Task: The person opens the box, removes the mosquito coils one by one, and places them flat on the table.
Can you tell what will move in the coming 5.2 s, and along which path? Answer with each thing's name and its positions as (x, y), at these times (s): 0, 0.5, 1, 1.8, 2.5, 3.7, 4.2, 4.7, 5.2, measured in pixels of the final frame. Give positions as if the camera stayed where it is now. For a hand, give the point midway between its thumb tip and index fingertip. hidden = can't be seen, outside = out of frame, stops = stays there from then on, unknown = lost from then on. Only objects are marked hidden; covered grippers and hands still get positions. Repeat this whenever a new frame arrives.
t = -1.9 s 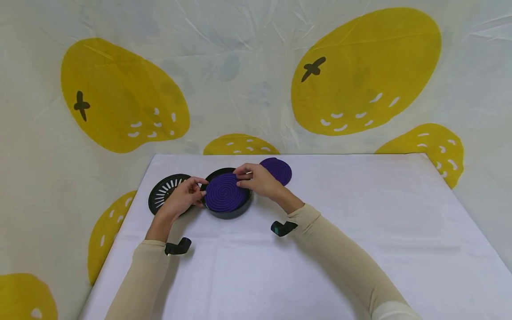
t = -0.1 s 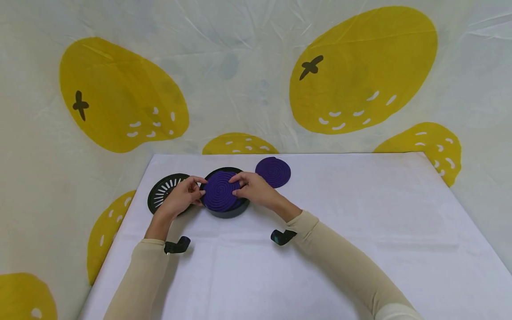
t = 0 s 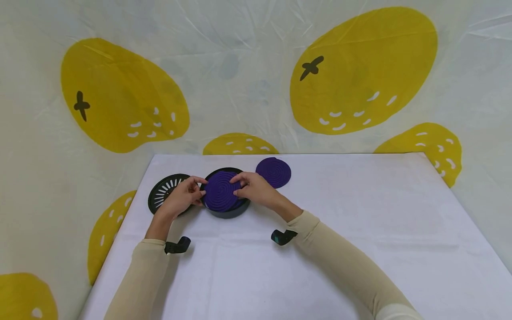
purple mosquito coil: (223, 190) (229, 190) (232, 186) (243, 182) (262, 177) (284, 174) (293, 170) (298, 169) (305, 167)
right hand: (237, 189) (245, 186) (247, 183) (260, 180) (278, 175) (301, 171) (312, 168) (317, 166) (324, 163)

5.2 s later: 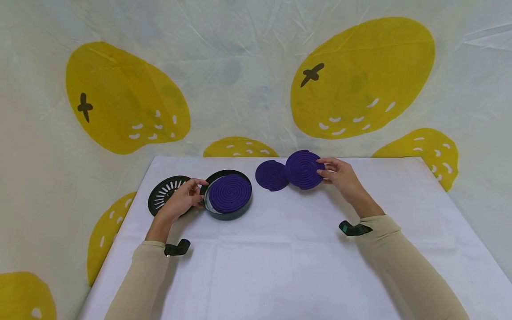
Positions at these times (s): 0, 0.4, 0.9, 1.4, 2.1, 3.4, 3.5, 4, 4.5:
right hand: (324, 166) (327, 167) (329, 167) (329, 168) (330, 169) (336, 171) (336, 171) (332, 171) (320, 170)

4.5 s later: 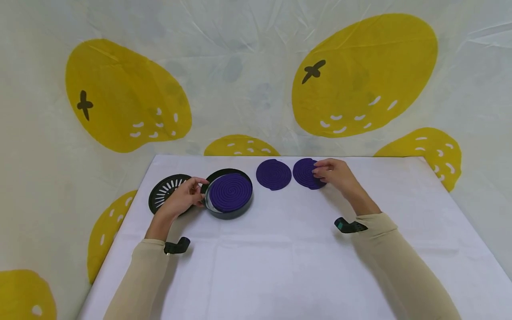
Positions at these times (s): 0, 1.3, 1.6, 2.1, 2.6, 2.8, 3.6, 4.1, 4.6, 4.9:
right hand: (321, 169) (283, 174) (275, 176) (260, 177) (251, 180) (247, 181) (239, 183) stops

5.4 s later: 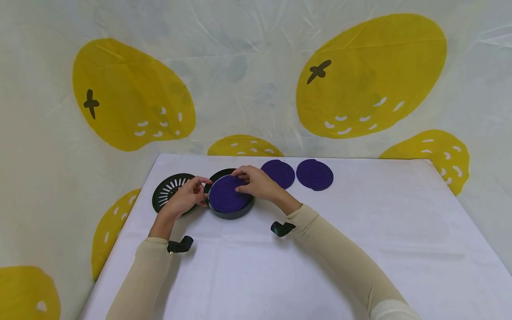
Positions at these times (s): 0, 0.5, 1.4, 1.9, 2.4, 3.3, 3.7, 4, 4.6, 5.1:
purple mosquito coil: (231, 193) (229, 193) (229, 191) (231, 188) (239, 185) (269, 185) (276, 186) (282, 185) (300, 181) (308, 179)
right hand: (239, 183) (240, 179) (239, 191) (241, 187) (250, 182) (281, 179) (290, 180) (296, 180) (314, 175) (324, 174)

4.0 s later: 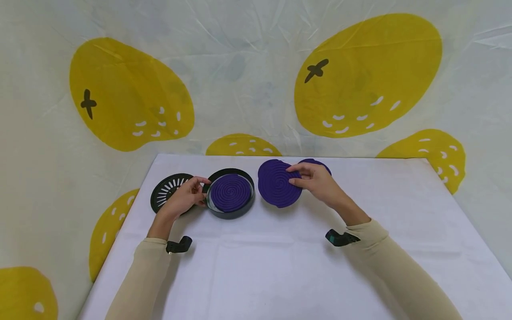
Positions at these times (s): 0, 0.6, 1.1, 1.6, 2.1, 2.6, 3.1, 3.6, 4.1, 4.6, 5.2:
purple mosquito coil: (280, 184) (298, 180) (306, 178) (317, 179) (327, 179) (333, 175) (340, 171) (349, 172) (354, 173) stops
right hand: (294, 178) (312, 173) (322, 172) (332, 173) (343, 172) (352, 169) (358, 167) (367, 165) (372, 166) stops

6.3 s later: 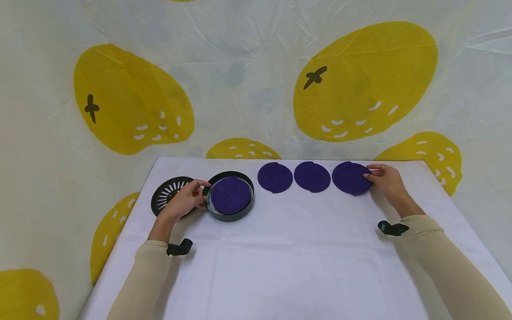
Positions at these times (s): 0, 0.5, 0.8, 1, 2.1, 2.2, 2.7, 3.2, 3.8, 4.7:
right hand: (372, 172) (372, 172) (372, 173) (373, 174) (354, 167) (351, 167) (342, 167) (328, 168) (313, 172) (293, 174)

